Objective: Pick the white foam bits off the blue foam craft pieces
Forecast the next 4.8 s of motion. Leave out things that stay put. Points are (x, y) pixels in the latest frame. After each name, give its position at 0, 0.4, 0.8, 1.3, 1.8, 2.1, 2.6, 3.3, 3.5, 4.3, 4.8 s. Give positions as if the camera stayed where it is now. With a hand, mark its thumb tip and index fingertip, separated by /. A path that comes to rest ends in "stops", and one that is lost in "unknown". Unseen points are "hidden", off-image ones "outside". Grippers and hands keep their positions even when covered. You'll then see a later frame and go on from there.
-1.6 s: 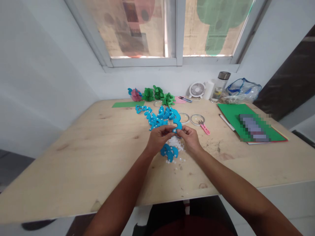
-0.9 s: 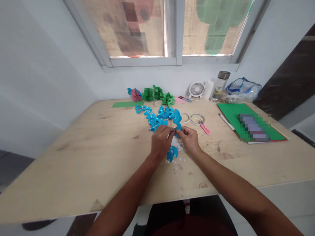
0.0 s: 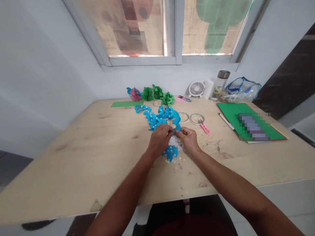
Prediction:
right hand: (175, 131)/(178, 136) (175, 131)/(179, 137) (175, 131)/(180, 137) (175, 130)/(179, 137) (175, 132)/(181, 138) (176, 130)/(180, 137) (176, 131)/(177, 135) (174, 132)/(172, 133) (174, 132)/(172, 133) (174, 133)/(171, 136) (174, 132)/(172, 133)

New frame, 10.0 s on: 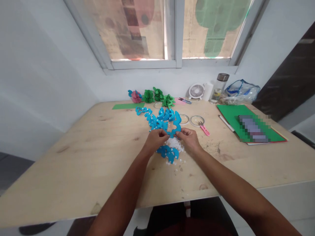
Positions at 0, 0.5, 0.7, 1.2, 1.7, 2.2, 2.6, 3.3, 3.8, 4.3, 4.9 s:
small blue curved foam piece: hidden hidden hidden hidden hidden hidden hidden (161, 146) (162, 145) (161, 138) (166, 133)
left hand: (169, 137)/(168, 139) (166, 135)/(169, 133) (166, 127)/(168, 130) (172, 131)/(170, 134) (165, 134)/(164, 141) (164, 143)/(165, 143) (162, 139)/(163, 141) (165, 145)/(165, 140) (163, 143)/(164, 142) (163, 141)/(163, 145) (169, 131)/(168, 133)
right hand: (175, 133)/(176, 135) (174, 134)/(174, 135) (172, 136)/(173, 137) (172, 136)/(173, 140) (177, 131)/(177, 135) (176, 131)/(175, 133) (174, 137)/(172, 138) stops

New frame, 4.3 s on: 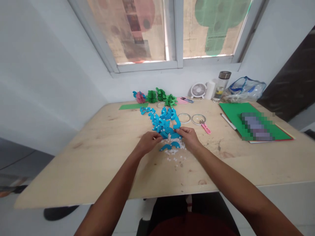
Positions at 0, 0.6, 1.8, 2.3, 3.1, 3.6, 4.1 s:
small blue curved foam piece: (162, 135) (167, 130) (174, 140) (173, 138) stops
left hand: (164, 138)/(164, 142) (170, 129)/(169, 130) (173, 132)/(170, 134) (172, 129)/(171, 132) (172, 129)/(170, 132) (172, 130)/(172, 129) (172, 131)/(172, 132)
right hand: (176, 131)/(174, 132) (175, 132)/(173, 133) (175, 131)/(175, 135) (174, 133)/(175, 136) (174, 134)/(175, 138) stops

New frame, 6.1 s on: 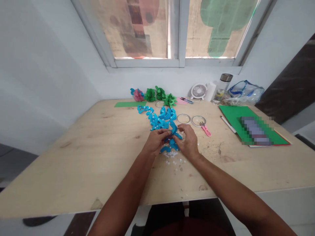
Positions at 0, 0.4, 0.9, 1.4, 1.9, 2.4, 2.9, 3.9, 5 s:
right hand: (176, 136)/(176, 129) (175, 136)/(173, 135) (175, 136)/(173, 135) (173, 137)/(172, 134) (174, 136)/(173, 135) (174, 135)/(175, 138) stops

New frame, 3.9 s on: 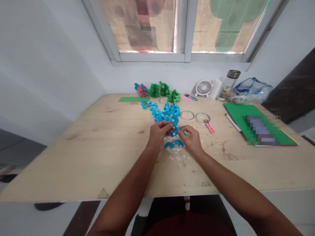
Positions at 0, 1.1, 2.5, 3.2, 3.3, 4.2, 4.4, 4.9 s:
blue wavy foam craft piece: (175, 123) (177, 124) (180, 129) (182, 129) (181, 129) (176, 133) stops
small blue curved foam piece: (175, 132) (177, 132) (179, 141) (180, 141) (180, 141) (174, 144) stops
left hand: (174, 124)/(172, 124) (175, 124)/(174, 124) (178, 128)/(177, 128) (181, 129)/(179, 127) (181, 129)/(178, 126) (179, 128)/(178, 126) (179, 130)/(179, 125) (175, 124)/(176, 124)

